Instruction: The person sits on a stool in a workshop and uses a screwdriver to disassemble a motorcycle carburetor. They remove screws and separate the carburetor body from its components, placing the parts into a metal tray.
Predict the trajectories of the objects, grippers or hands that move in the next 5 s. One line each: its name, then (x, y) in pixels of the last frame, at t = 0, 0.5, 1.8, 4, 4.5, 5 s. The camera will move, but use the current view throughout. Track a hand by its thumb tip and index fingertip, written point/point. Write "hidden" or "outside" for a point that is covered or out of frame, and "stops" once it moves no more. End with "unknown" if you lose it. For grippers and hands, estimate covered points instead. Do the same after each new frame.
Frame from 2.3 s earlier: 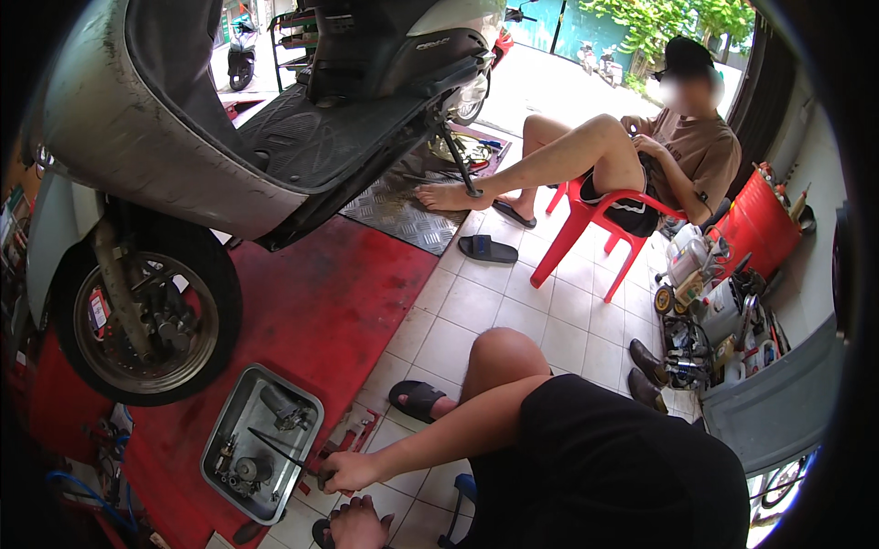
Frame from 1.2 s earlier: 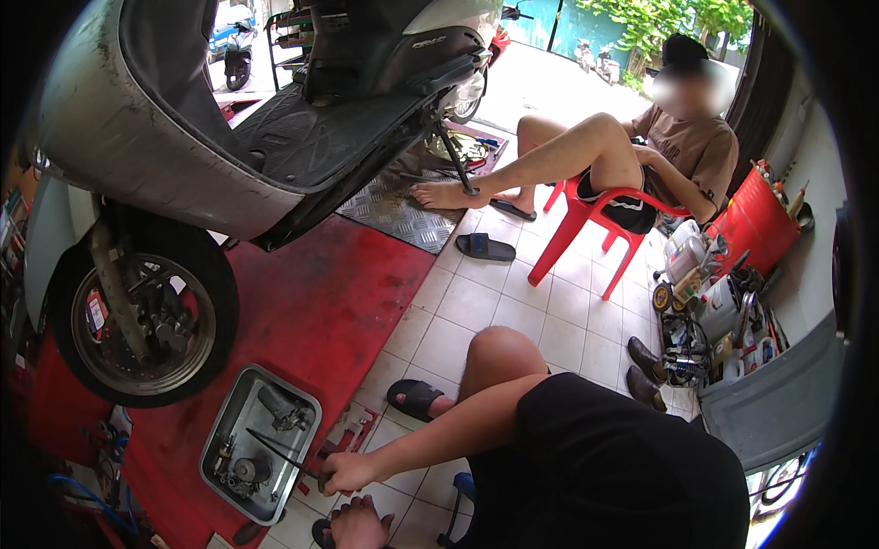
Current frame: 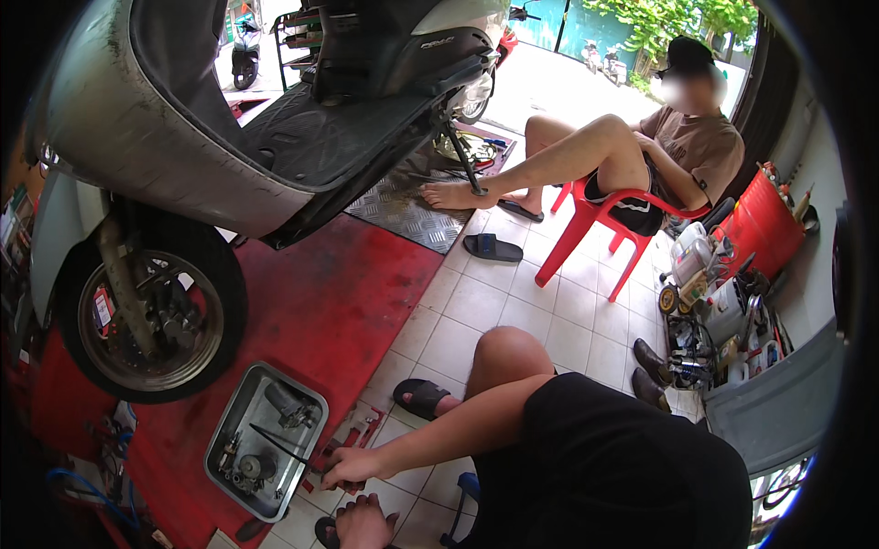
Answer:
right hand: (320, 485)/(331, 489) (322, 482)/(329, 485) (320, 484)/(329, 488) (376, 451)/(363, 443) (381, 439)/(370, 428) (381, 439)/(375, 431)

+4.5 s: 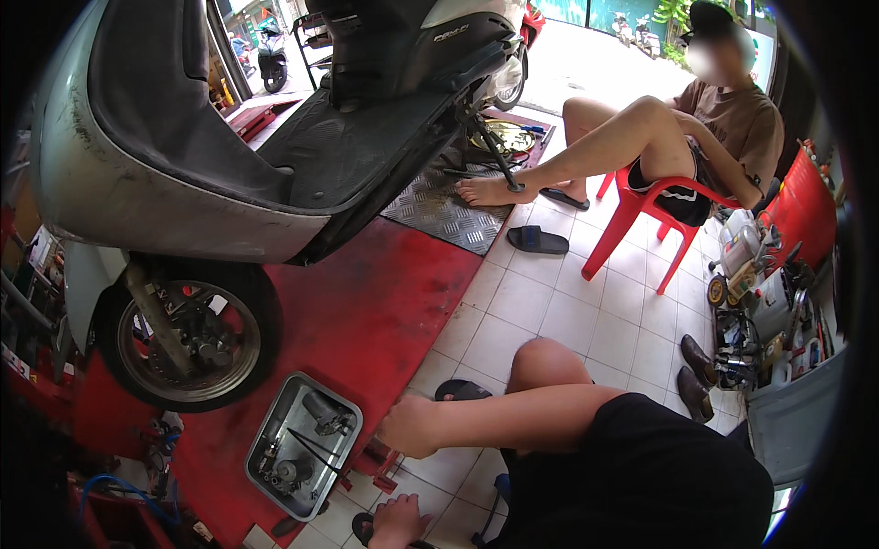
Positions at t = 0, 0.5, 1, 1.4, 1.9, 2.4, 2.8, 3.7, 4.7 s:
right hand: (411, 449)/(402, 438) (411, 449)/(407, 440) (397, 458)/(395, 442) (407, 457)/(400, 447) (412, 459)/(400, 452) (417, 470)/(407, 464) stops

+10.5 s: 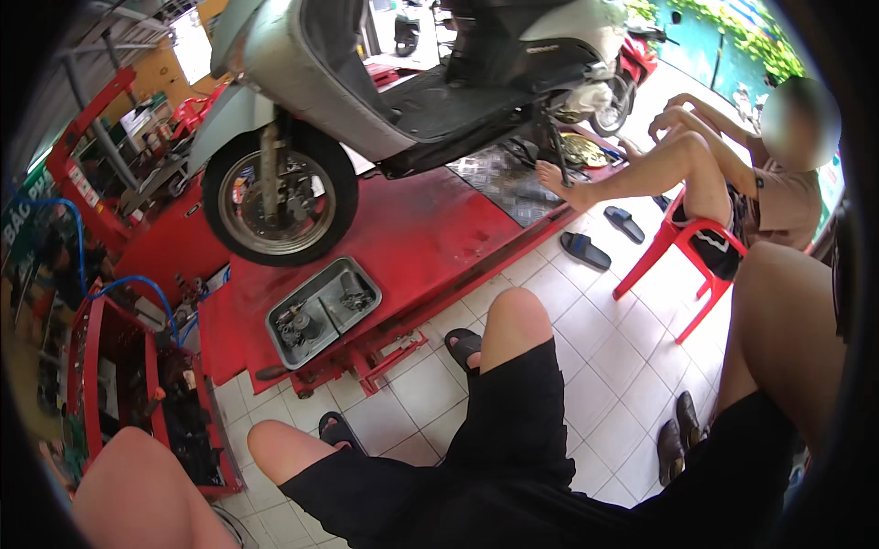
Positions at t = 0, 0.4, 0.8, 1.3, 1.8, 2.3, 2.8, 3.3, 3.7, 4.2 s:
long black screwdriver: (332, 321) (332, 321) (332, 321) (332, 321) (332, 321) (332, 321) (344, 308) (358, 262) (346, 277) (351, 269)
gray cylindrical motor housing: (302, 324) (302, 324) (302, 324) (302, 324) (302, 324) (302, 324) (302, 324) (325, 314) (307, 313) (295, 320)

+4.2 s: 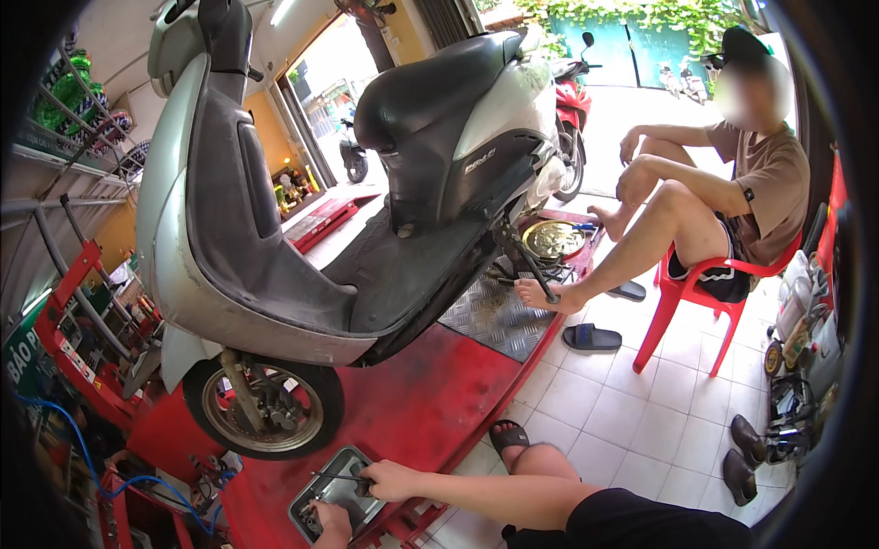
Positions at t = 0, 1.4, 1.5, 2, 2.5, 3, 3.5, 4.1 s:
long black screwdriver: (350, 478) (349, 487) (345, 488) (329, 497) (334, 504) (342, 513) (352, 526) (357, 528)
gray cylindrical motor housing: (315, 513) (274, 547) (274, 548) (266, 544) (272, 533) (337, 533) (344, 542) (358, 542)
motor armature with shaft: (305, 511) (305, 511) (305, 511) (305, 513) (300, 512) (305, 535) (312, 532) (332, 534)
left hand: (337, 521)/(331, 518) (266, 532)/(266, 530) (265, 532)/(265, 531) (258, 528)/(257, 528) (288, 524)/(275, 519) (355, 538)/(332, 521) (367, 545)/(343, 528) (379, 542)/(356, 524)
right hand: (376, 489)/(361, 480) (364, 501)/(377, 489) (358, 499)/(368, 488) (337, 502)/(343, 491) (336, 485)/(357, 488) (367, 505)/(384, 512) (363, 533)/(370, 529) (367, 529)/(374, 523)

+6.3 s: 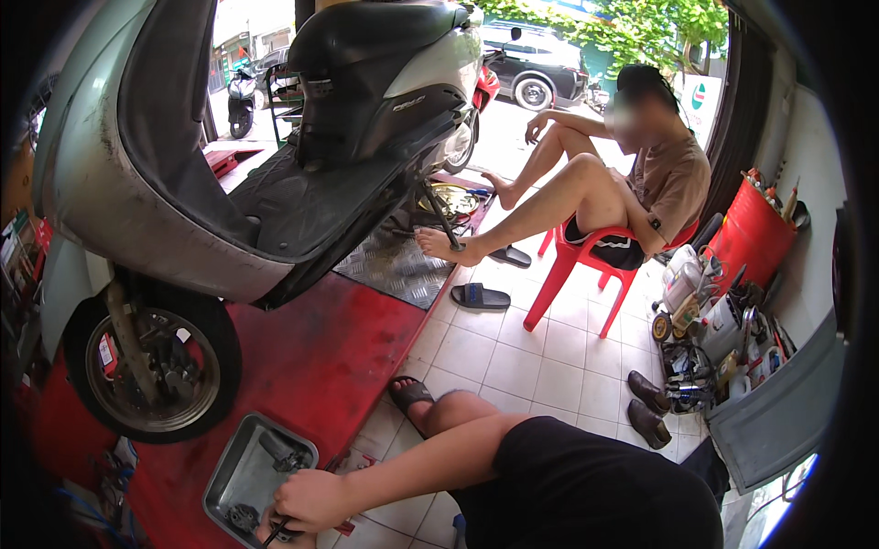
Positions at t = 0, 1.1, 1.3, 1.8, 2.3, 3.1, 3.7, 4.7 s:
long black screwdriver: (275, 531) (293, 500) (274, 501) hidden hidden (248, 440) (240, 464) (247, 472)
gray cylindrical motor housing: hidden outside (204, 548) (201, 527) (209, 522) (271, 502) (267, 514) (270, 510)
motor armature with shaft: hidden outside (195, 548) (194, 524) (209, 522) (272, 495) stops
cast metal motor end cap: (243, 517) (243, 517) (243, 517) (240, 509) (230, 486) (250, 467) (242, 489) (248, 496)
left hand: (278, 514)/(282, 506) (203, 541)/(198, 543) (199, 531)/(192, 533) (206, 513)/(193, 512) (225, 509)/(200, 503) (302, 507)/(260, 494) (297, 518)/(263, 504) (298, 516)/(269, 509)
right hand: (295, 527)/(298, 512) (304, 505)/(319, 496) (288, 514)/(300, 503) (257, 516)/(234, 486) (253, 498)/(238, 466) (289, 491)/(255, 456) (286, 508)/(248, 476) (300, 506)/(254, 474)

